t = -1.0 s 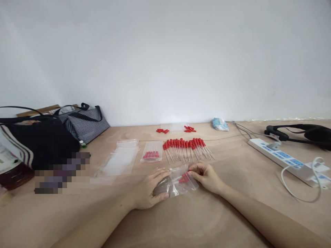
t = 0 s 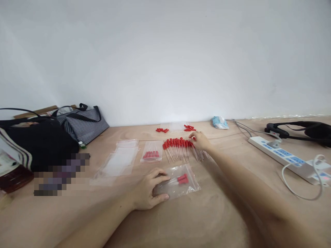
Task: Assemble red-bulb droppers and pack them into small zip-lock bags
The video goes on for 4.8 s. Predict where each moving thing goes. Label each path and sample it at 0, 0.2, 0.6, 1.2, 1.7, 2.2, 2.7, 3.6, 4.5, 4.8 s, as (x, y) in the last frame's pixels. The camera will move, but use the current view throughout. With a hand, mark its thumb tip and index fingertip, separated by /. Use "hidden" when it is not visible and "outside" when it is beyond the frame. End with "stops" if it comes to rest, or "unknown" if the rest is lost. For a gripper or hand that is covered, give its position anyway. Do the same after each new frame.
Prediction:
red-bulb dropper: hidden (200, 149) (197, 162) (176, 176) (176, 176) (176, 176) (176, 176) hidden hidden hidden
red-bulb dropper: hidden hidden hidden hidden (198, 144) (200, 160) (183, 169) (177, 174) stops
red-bulb dropper: hidden hidden hidden hidden hidden hidden hidden hidden (202, 144) (206, 155)
left hand: (166, 198)/(172, 181) (167, 196)/(169, 184) (167, 196)/(170, 181) (167, 197)/(171, 176) (167, 198)/(173, 177) (167, 197)/(172, 177) (167, 197)/(172, 174) (167, 196)/(173, 174) (167, 197)/(177, 183) (167, 196)/(177, 185)
right hand: (191, 139)/(189, 139) (204, 138)/(205, 139) (205, 154)/(208, 156) (190, 159)/(192, 164) (195, 134)/(196, 136) (208, 149)/(209, 154) (191, 161)/(192, 164) (184, 170)/(188, 173) (198, 135)/(198, 135) (212, 143)/(214, 145)

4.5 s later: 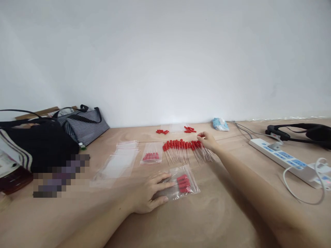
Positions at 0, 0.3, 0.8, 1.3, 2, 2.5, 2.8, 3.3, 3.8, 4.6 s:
clear zip-lock bag: (177, 183) (178, 183) (177, 183) (176, 184) (176, 183) (162, 182) (147, 140) (153, 152) stops
clear zip-lock bag: hidden hidden hidden hidden hidden hidden hidden (116, 161) (105, 168) (179, 188)
red-bulb dropper: (202, 145) (206, 157) (186, 171) (176, 175) hidden hidden hidden hidden hidden hidden
left hand: (166, 200)/(177, 186) (166, 199)/(177, 187) (166, 199)/(174, 176) (166, 197)/(173, 176) (175, 185)/(176, 167) (173, 172)/(172, 167) (151, 143)/(147, 140) (134, 162)/(135, 152) (115, 160)/(116, 155) (171, 189)/(179, 178)
right hand: (198, 137)/(199, 137) (212, 145)/(214, 146) (188, 172)/(190, 170) (188, 183)/(185, 176) (184, 177)/(188, 175) (187, 174)/(188, 172) (187, 176)/(187, 173) (185, 178)/(187, 176) (185, 179)/(186, 177) (190, 183)/(194, 179)

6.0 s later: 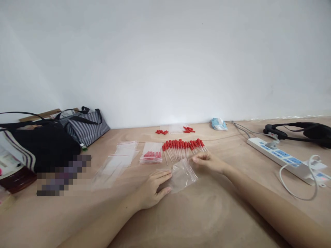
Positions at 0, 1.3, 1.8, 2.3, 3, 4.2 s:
red-bulb dropper: hidden (193, 167) (183, 185) stops
red-bulb dropper: hidden hidden hidden hidden (203, 159) (181, 183)
left hand: (170, 189)/(174, 175) (172, 195)/(177, 178) (169, 194)/(173, 181) (167, 195)/(174, 184) (167, 195)/(174, 181) (167, 195)/(174, 183)
right hand: (192, 159)/(190, 164) (200, 160)/(201, 159) (191, 174)/(194, 178) (192, 145)/(194, 140) (205, 155)/(208, 153) (198, 139)/(198, 140)

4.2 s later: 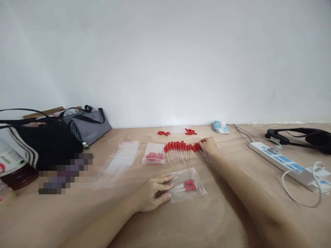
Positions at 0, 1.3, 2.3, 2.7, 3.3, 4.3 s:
red-bulb dropper: (204, 149) (183, 180) (182, 181) (182, 181) hidden hidden
red-bulb dropper: hidden hidden (206, 149) (202, 164) (180, 178) (182, 179)
left hand: (170, 196)/(177, 185) (170, 197)/(176, 177) (170, 198)/(176, 183) (170, 197)/(177, 178) (170, 196)/(177, 176) (170, 196)/(176, 181)
right hand: (200, 142)/(200, 142) (192, 177)/(190, 179) (207, 137)/(208, 139) (208, 156)/(210, 159) (189, 172)/(189, 176) (199, 151)/(203, 142)

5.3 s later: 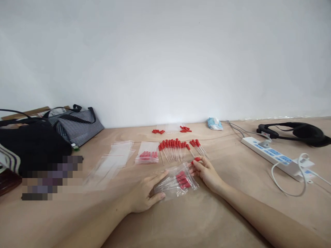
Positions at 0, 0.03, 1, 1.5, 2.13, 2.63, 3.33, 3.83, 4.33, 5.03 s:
clear zip-lock bag: (176, 182) (176, 182) (176, 180) (166, 200) (122, 142) (132, 153) stops
clear zip-lock bag: hidden hidden hidden hidden hidden hidden (123, 164) (179, 188) stops
red-bulb dropper: (192, 164) (189, 165) (174, 174) hidden hidden hidden hidden hidden hidden hidden
red-bulb dropper: hidden hidden hidden hidden (191, 151) (191, 151) (191, 151) (195, 156) (199, 162) (197, 163)
left hand: (163, 195)/(168, 171) (163, 195)/(169, 171) (164, 195)/(170, 178) (177, 188)/(176, 166) (127, 145)/(125, 140) (124, 161)/(124, 156) (123, 171)/(128, 156) (172, 197)/(176, 180) stops

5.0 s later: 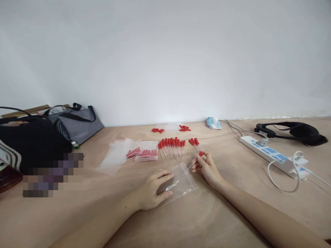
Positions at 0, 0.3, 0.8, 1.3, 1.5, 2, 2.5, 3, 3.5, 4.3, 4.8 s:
red-bulb dropper: (195, 161) (186, 169) (178, 182) stops
red-bulb dropper: hidden hidden hidden hidden hidden (200, 144) (202, 160) (184, 170) (178, 178) stops
red-bulb dropper: hidden hidden hidden hidden hidden hidden (199, 146) (199, 146) (199, 146) (202, 154) (192, 163)
left hand: (171, 194)/(176, 177) (171, 193)/(175, 174) (171, 192)/(176, 176) (164, 194)/(169, 182) (164, 192)/(172, 182) (164, 198)/(172, 182) (165, 197)/(172, 182) (164, 197)/(170, 175) (165, 196)/(173, 180) (164, 196)/(172, 181) (164, 196)/(170, 173)
right hand: (196, 155)/(199, 154) (189, 166)/(193, 165) (186, 181)/(183, 176) (187, 174)/(187, 176) (195, 147)/(195, 148) (197, 134)/(198, 136) (209, 147)/(207, 150) (190, 164)/(193, 166) (195, 148)/(197, 149) (202, 147)/(203, 143) (197, 156)/(197, 156)

